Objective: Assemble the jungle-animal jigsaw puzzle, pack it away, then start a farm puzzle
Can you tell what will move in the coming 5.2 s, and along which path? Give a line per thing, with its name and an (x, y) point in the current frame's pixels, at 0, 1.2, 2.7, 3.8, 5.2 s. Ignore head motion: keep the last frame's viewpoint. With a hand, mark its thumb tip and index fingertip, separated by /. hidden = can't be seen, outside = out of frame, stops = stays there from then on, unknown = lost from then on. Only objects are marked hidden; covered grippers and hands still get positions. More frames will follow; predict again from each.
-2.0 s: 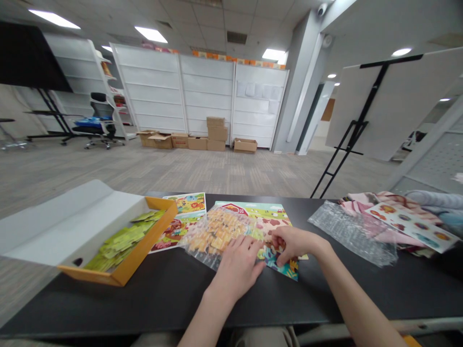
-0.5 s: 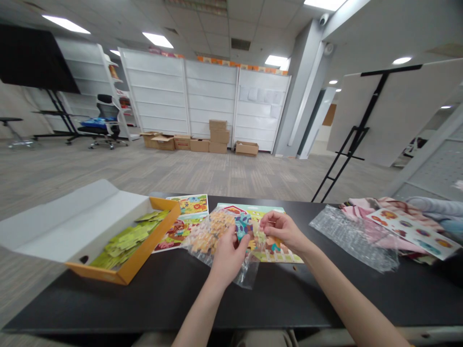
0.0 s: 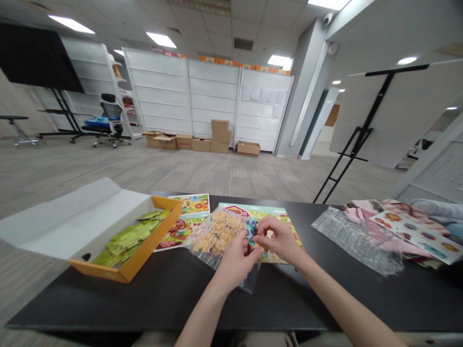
plastic bag of jungle puzzle pieces: (218, 239) (218, 239) (225, 235) (249, 224) (160, 180)
left hand: (265, 245)/(260, 241) (250, 232)/(250, 224) (255, 282)/(254, 241) (222, 218)/(231, 214) (141, 260)/(148, 254)
right hand: (254, 238)/(261, 237) (254, 237)/(250, 236) (259, 233)/(259, 221) (257, 235)/(253, 221) (190, 168)/(189, 173)

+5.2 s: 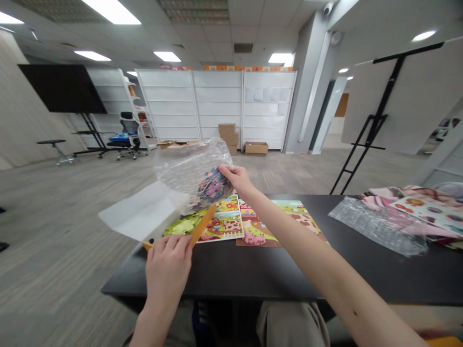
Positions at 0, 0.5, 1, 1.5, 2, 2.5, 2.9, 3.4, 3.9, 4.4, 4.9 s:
plastic bag of jungle puzzle pieces: (197, 178) (168, 221) (173, 219) stops
clear printed plastic bag: (375, 227) (375, 227) (375, 227) (331, 195) (263, 211) (266, 201) (269, 211) (264, 226) (249, 224) stops
left hand: (187, 243)/(189, 239) (196, 242)/(202, 235) (208, 231)/(207, 225) (264, 221)/(263, 220) (258, 220)/(244, 207) (227, 205)/(233, 207) (242, 217)/(234, 212) (247, 224)/(246, 217) (269, 244)/(268, 235) stops
right hand: (218, 167)/(216, 172) (174, 201)/(181, 198) (315, 206)/(316, 204) (334, 201)/(329, 202) (261, 233)/(258, 236) (284, 203)/(284, 203) (286, 200)/(284, 204) (273, 218)/(276, 226) (300, 206)/(301, 204) (298, 202)/(298, 202) (299, 201)/(301, 203)

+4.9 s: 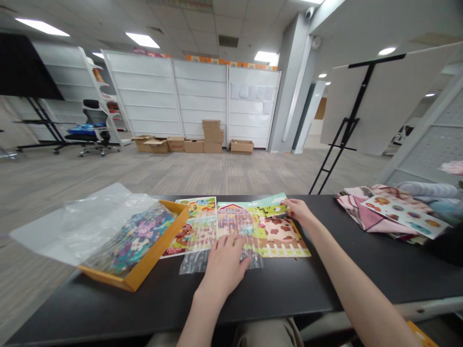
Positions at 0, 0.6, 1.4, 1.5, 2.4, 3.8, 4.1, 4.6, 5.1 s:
sky-and-grass farm puzzle pieces: (273, 204) (271, 207) (273, 202) (274, 201) (249, 216) (247, 221) (246, 222) (237, 218) (240, 220)
left hand: (246, 257)/(245, 245) (247, 256)/(245, 244) (247, 256)/(245, 244) (247, 256)/(245, 244) (248, 225)/(244, 225) (248, 224)/(249, 226) (256, 231)/(253, 224) (241, 220)/(238, 218) (247, 230)/(245, 223)
right hand: (280, 203)/(282, 205) (275, 207)/(278, 205) (275, 202)/(279, 201) (275, 202)/(279, 200) (249, 219)/(248, 216) (249, 219)/(247, 220) (245, 224)/(243, 225) (249, 218)/(252, 225) (246, 223)/(246, 221)

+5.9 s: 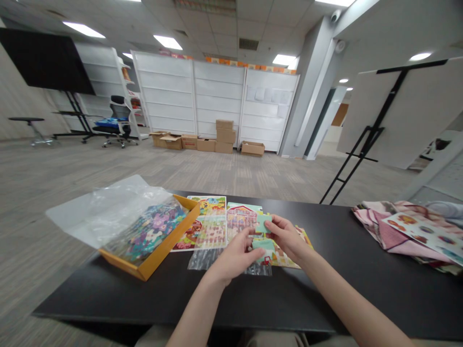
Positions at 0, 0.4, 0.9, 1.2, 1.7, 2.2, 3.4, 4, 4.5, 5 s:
sky-and-grass farm puzzle pieces: (263, 233) (254, 230) (277, 213) (264, 226) (256, 232) (241, 231) stops
cow-pattern farm puzzle pieces: (302, 237) (302, 237) (302, 237) (302, 237) (302, 237) (302, 237) (292, 240) (296, 244) (299, 242) (296, 237)
left hand: (270, 250)/(266, 235) (254, 226)/(252, 222) (262, 251)/(258, 238) (248, 240)/(251, 245) (245, 234)/(248, 237) (243, 236)/(245, 238) (256, 250)/(254, 249) stops
right hand: (264, 222)/(263, 224) (259, 230)/(260, 225) (280, 210)/(279, 210) (265, 224)/(267, 222) (260, 228)/(258, 221) (272, 228)/(276, 222) (287, 229)/(292, 232) (291, 237)/(294, 235) (291, 227)/(292, 228) (292, 219)/(293, 218)

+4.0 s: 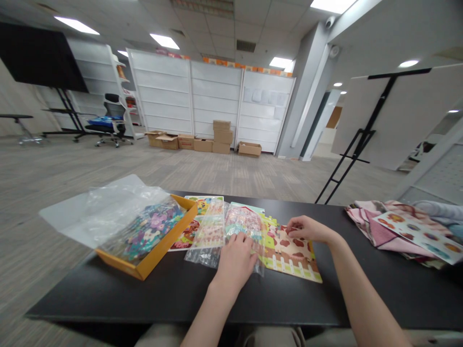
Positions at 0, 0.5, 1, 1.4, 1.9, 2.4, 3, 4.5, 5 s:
cow-pattern farm puzzle pieces: (292, 242) (295, 240) (292, 236) (284, 228) (286, 229) (287, 231) (286, 227) (283, 225) (269, 221)
left hand: (253, 253)/(252, 248) (253, 253)/(252, 248) (253, 251)/(252, 246) (253, 245)/(252, 242) (252, 244)/(253, 241) (270, 255)/(271, 250) (270, 256)/(271, 252) (263, 229)/(266, 233) (268, 234)/(267, 231)
right hand: (288, 236)/(290, 234) (287, 226)/(289, 227) (288, 218)/(289, 217) (287, 216)/(286, 217) (286, 226)/(284, 226) (285, 230)/(282, 225) (286, 227)/(283, 223) (281, 223)/(277, 218) (268, 220)/(264, 217)

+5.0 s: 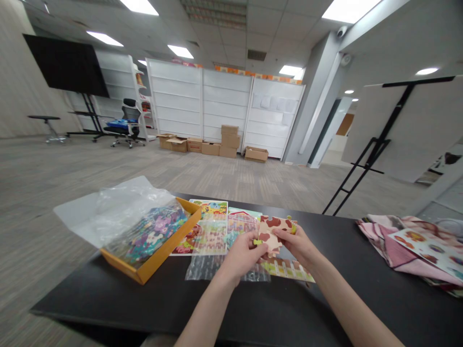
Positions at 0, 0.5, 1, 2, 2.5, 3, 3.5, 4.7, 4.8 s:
cow-pattern farm puzzle pieces: (273, 232) (271, 232) (270, 233) (266, 235) (261, 233) (261, 234) (264, 238) (252, 237) (253, 238)
left hand: (272, 245)/(272, 242) (262, 249)/(263, 247) (260, 236)/(257, 236) (260, 236)/(256, 238) (253, 233)/(249, 237) (255, 239)/(254, 242) (268, 242)/(264, 239) (260, 236)/(256, 232) (260, 236)/(256, 233)
right hand: (273, 231)/(269, 226) (277, 228)/(280, 235) (275, 230)/(275, 236) (278, 228)/(279, 239) (275, 231)/(274, 230) (284, 223)/(282, 225) (268, 232)/(261, 229) (267, 230)/(273, 218) (267, 228)/(273, 217)

